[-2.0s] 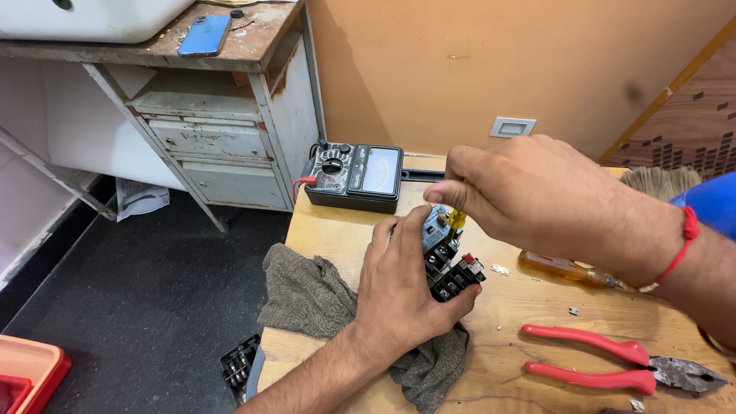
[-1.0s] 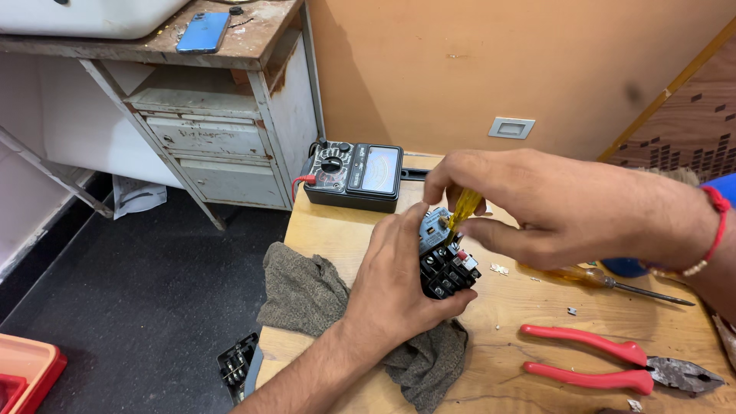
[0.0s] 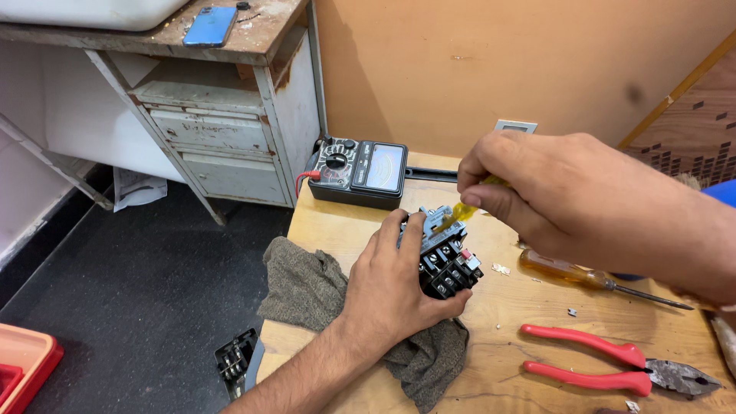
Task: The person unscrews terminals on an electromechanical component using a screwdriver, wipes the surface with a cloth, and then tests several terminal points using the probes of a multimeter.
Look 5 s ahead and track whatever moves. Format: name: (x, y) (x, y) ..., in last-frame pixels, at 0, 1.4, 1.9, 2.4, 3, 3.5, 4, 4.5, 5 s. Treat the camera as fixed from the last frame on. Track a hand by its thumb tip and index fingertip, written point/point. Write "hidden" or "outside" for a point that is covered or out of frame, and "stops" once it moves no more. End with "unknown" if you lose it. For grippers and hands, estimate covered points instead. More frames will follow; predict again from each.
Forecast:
black and blue-grey electrical contactor: (443, 255) (444, 254) (444, 256) (443, 255) (442, 256) (435, 262) (429, 271) (443, 261) (437, 266)
small yellow tester screwdriver: (462, 212) (443, 212) (442, 230) (455, 221) (437, 227) (426, 223) (429, 228) (431, 232) (432, 220)
left hand: (462, 295)/(415, 214) (460, 294)/(417, 212) (462, 295)/(421, 212) (462, 296)/(417, 209) (462, 297)/(420, 212) (459, 294)/(418, 214) (452, 297)/(424, 235) (459, 298)/(418, 212) (459, 296)/(424, 216)
right hand: (469, 202)/(473, 180) (419, 171)/(430, 186) (479, 224)/(448, 223) (467, 235)/(458, 210) (447, 234)/(438, 207) (420, 233)/(415, 209) (424, 198)/(447, 244) (433, 220)/(450, 196) (423, 239)/(432, 204)

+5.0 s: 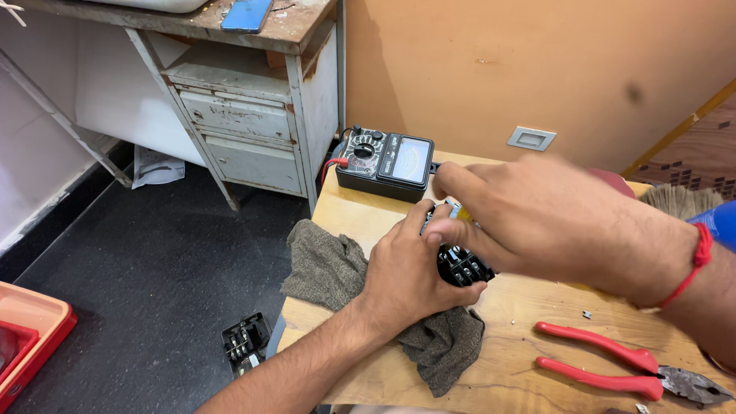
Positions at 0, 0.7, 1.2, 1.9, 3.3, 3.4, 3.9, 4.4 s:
black and blue-grey electrical contactor: (460, 260) (463, 257) (463, 253) (482, 249) (480, 256) stops
small yellow tester screwdriver: (462, 214) (451, 232) (460, 220) (598, 307) hidden hidden hidden hidden
left hand: (480, 290)/(450, 211) (477, 292)/(453, 226) (473, 292)/(444, 204) (488, 295)/(474, 218) (477, 308)/(460, 206) (478, 310)/(461, 207) (476, 307)/(464, 213) (477, 309)/(465, 218)
right hand: (453, 231)/(461, 199) (452, 236)/(452, 218) (471, 235)/(445, 215) (609, 319)/(578, 291) (481, 316)/(483, 212) (480, 310)/(483, 214) stops

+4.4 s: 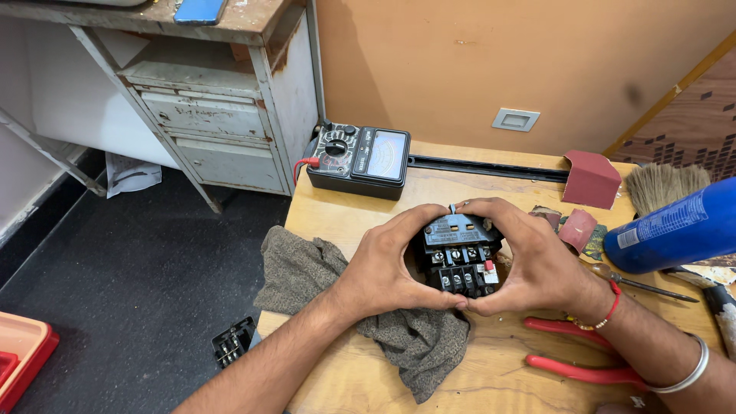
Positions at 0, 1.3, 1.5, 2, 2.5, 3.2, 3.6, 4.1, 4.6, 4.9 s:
large amber-handled screwdriver: (604, 273) (604, 273) (604, 273) (556, 249) (706, 136) (550, 173) (543, 178) hidden (514, 200) (507, 192)
right hand: (465, 303)/(463, 210) (466, 320)/(467, 192) (558, 243)/(557, 198) (557, 263)/(544, 238) outside/(723, 89) (602, 70)/(577, 86) (530, 111)/(568, 59) (484, 124)/(471, 140) (478, 124)/(510, 92) (444, 127)/(484, 45)

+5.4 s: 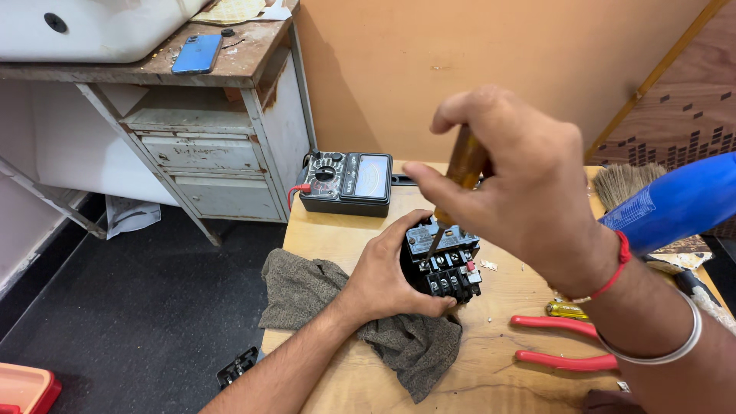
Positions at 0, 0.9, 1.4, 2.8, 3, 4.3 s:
large amber-handled screwdriver: (449, 205) (441, 207) (448, 220) (452, 207) (458, 215) (499, 202)
right hand: (414, 164)/(440, 106) (436, 173)/(433, 105) (449, 204)/(418, 139) (464, 82)/(480, 155) (484, 92)/(475, 162) (589, 89)/(576, 164)

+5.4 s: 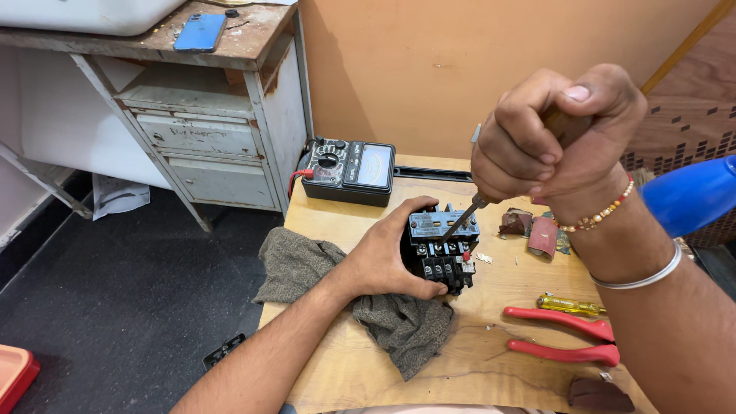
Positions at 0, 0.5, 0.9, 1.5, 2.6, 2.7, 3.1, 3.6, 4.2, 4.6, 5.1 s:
black and blue-grey electrical contactor: (444, 250) (441, 249) (444, 251) (457, 241) (453, 232) stops
large amber-handled screwdriver: (490, 191) (472, 197) (451, 177) (498, 181) (486, 169) (472, 163) (494, 175) (502, 181) (501, 168) (495, 166) (492, 158)
left hand: (439, 293)/(435, 202) (436, 292)/(433, 202) (439, 293)/(436, 205) (451, 283)/(451, 198) (450, 271)/(451, 188) stops
right hand: (582, 96)/(566, 150) (529, 113)/(535, 167) (459, 96)/(435, 90) (478, 112)/(499, 133) (535, 55)/(500, 99) (512, 63)/(475, 110) (562, 111)/(535, 183) (567, 119)/(508, 181) (531, 78)/(511, 138) (532, 47)/(516, 119) (510, 107)/(491, 136)

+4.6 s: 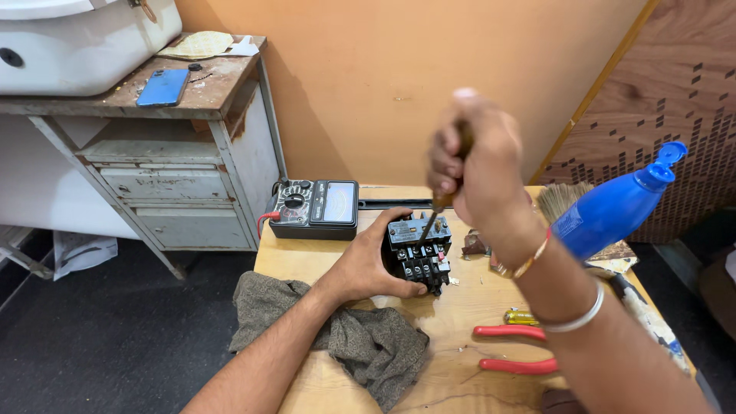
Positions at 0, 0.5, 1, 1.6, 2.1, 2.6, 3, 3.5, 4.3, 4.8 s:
right hand: (461, 92)/(457, 152) (443, 146)/(435, 169) (467, 90)/(430, 143) (435, 147)/(427, 121) (449, 138)/(436, 108) (441, 164)/(481, 142) (453, 152)/(419, 126) (419, 163)/(463, 146) (446, 143)/(438, 120) (438, 146)/(433, 118)

